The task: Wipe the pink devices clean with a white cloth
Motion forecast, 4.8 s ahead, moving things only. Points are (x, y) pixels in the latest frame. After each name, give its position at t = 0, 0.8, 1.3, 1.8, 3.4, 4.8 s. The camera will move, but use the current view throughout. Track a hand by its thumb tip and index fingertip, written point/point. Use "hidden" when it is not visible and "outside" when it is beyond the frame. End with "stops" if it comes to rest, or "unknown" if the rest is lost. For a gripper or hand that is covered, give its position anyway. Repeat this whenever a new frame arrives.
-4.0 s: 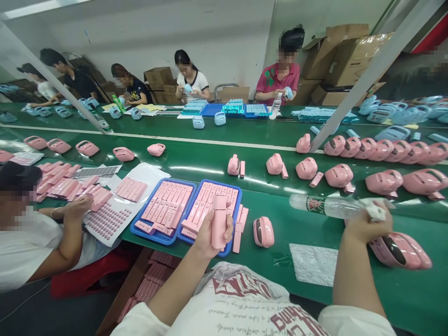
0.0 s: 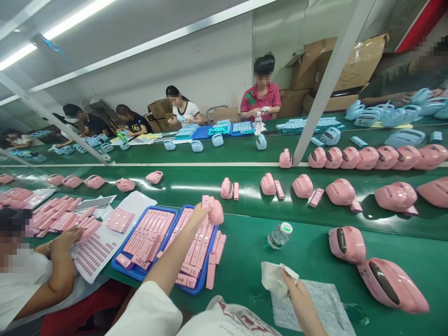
white cloth: (276, 279) (277, 280) (277, 281) (279, 287) (273, 295) (265, 258)
pink stick-shaped device: (206, 203) (192, 193) (202, 197) stops
pink speaker with handle: (216, 212) (208, 184) stops
pink stick-shaped device: hidden hidden hidden hidden (261, 333) (257, 305)
left hand: (214, 208)/(210, 205) (193, 186)/(194, 188) (171, 240)/(166, 237) unknown

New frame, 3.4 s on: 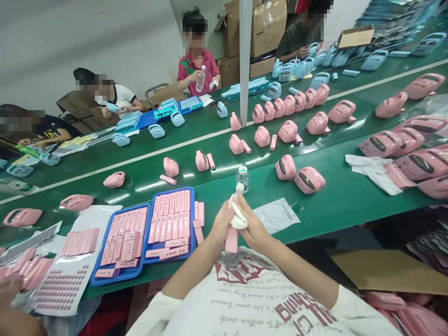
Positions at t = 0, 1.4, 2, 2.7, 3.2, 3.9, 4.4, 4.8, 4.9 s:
white cloth: (238, 213) (231, 197) (233, 212) (230, 217) (241, 206) (243, 215) (232, 201) (215, 203) (218, 197)
pink stick-shaped device: (232, 235) (231, 228) (217, 208) (220, 225) (215, 224) (213, 229) (213, 229) hidden hidden
pink stick-shaped device: hidden hidden hidden hidden (156, 259) (155, 257) (204, 228) (217, 226) (220, 226)
left hand: (230, 205)/(238, 202) (225, 201)/(239, 203) (210, 195)/(225, 200) (219, 209)/(222, 212) (225, 223)/(219, 219) (173, 243)/(174, 250) (207, 218)/(208, 220) (195, 205)/(220, 199) (196, 206)/(220, 199)
right hand: (236, 224)/(232, 201) (226, 222)/(222, 200) (231, 225)/(222, 212) (230, 218)/(229, 221) (240, 207)/(241, 200) (243, 216)/(244, 209) (232, 201)/(231, 196) (221, 222)/(206, 215) (221, 218)/(207, 209)

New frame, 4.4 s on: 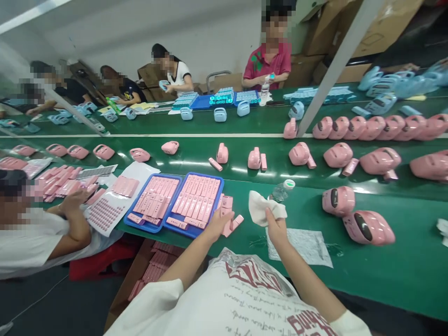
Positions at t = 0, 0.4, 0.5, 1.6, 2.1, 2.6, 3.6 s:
white cloth: (265, 208) (250, 203) (257, 199) (279, 218) (272, 202) (331, 230) (287, 229)
pink stick-shaped device: (227, 220) (242, 226) (244, 226) (241, 210) (250, 213) (244, 208) (247, 226)
pink speaker with handle: (369, 228) (369, 228) (369, 228) (369, 228) (369, 228) (369, 228) (287, 224)
left hand: (235, 213)/(233, 215) (229, 196)/(253, 201) (230, 197)/(254, 201) (242, 197)/(250, 209) (248, 198)/(258, 208) (243, 195)/(255, 203) (257, 227)/(252, 224)
right hand: (266, 208)/(264, 203) (250, 224)/(239, 211) (252, 220)/(242, 206) (284, 221)/(271, 214) (264, 216)/(255, 204) (363, 226)/(350, 223) (297, 221)/(293, 222)

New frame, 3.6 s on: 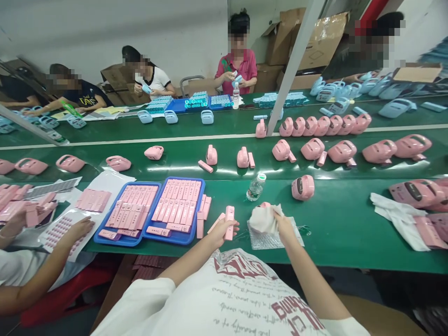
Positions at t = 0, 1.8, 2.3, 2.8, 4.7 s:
pink stick-shaped device: (230, 222) (177, 161) (189, 167) stops
pink speaker with handle: (265, 215) (186, 162) (196, 160) stops
pink stick-shaped device: (178, 227) (178, 227) (178, 227) (178, 227) (200, 206)
left hand: (238, 221)/(234, 220) (180, 154)/(181, 157) (168, 184)/(167, 183) (173, 239)/(173, 229) (198, 201)/(210, 197)

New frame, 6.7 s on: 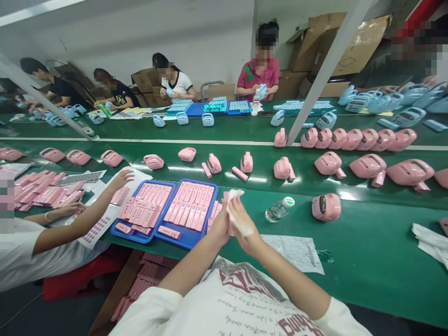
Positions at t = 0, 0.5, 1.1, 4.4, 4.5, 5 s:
white cloth: (237, 213) (244, 213) (265, 220) (250, 213) (270, 201) (258, 204)
pink stick-shaped device: (227, 203) (232, 212) (227, 210) hidden hidden hidden
pink speaker with handle: (187, 154) (187, 154) (187, 154) (241, 204) (241, 207) (238, 205)
left hand: (223, 200)/(237, 202) (229, 206)/(235, 206) (232, 212)/(228, 208) (245, 228)/(234, 201) (250, 233)/(236, 200) (250, 231)/(240, 204)
right hand: (231, 227)/(229, 205) (233, 216)/(232, 202) (278, 209)/(274, 208) (250, 237)/(240, 206) (253, 235)/(249, 198) (247, 254)/(253, 213)

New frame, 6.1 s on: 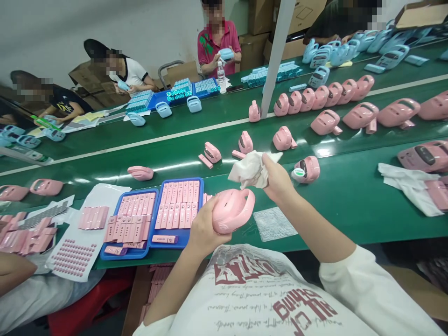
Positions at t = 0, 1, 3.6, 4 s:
white cloth: (252, 169) (218, 204) (258, 208) (259, 211)
pink speaker with handle: (232, 210) (221, 183) (176, 150) (177, 151)
left hand: (228, 229)/(220, 197) (213, 196)/(222, 196) (182, 152)/(179, 153) (209, 171)/(209, 169)
right hand: (260, 151)/(245, 160) (217, 228)/(202, 216) (259, 201)/(259, 202) (261, 205)/(260, 204)

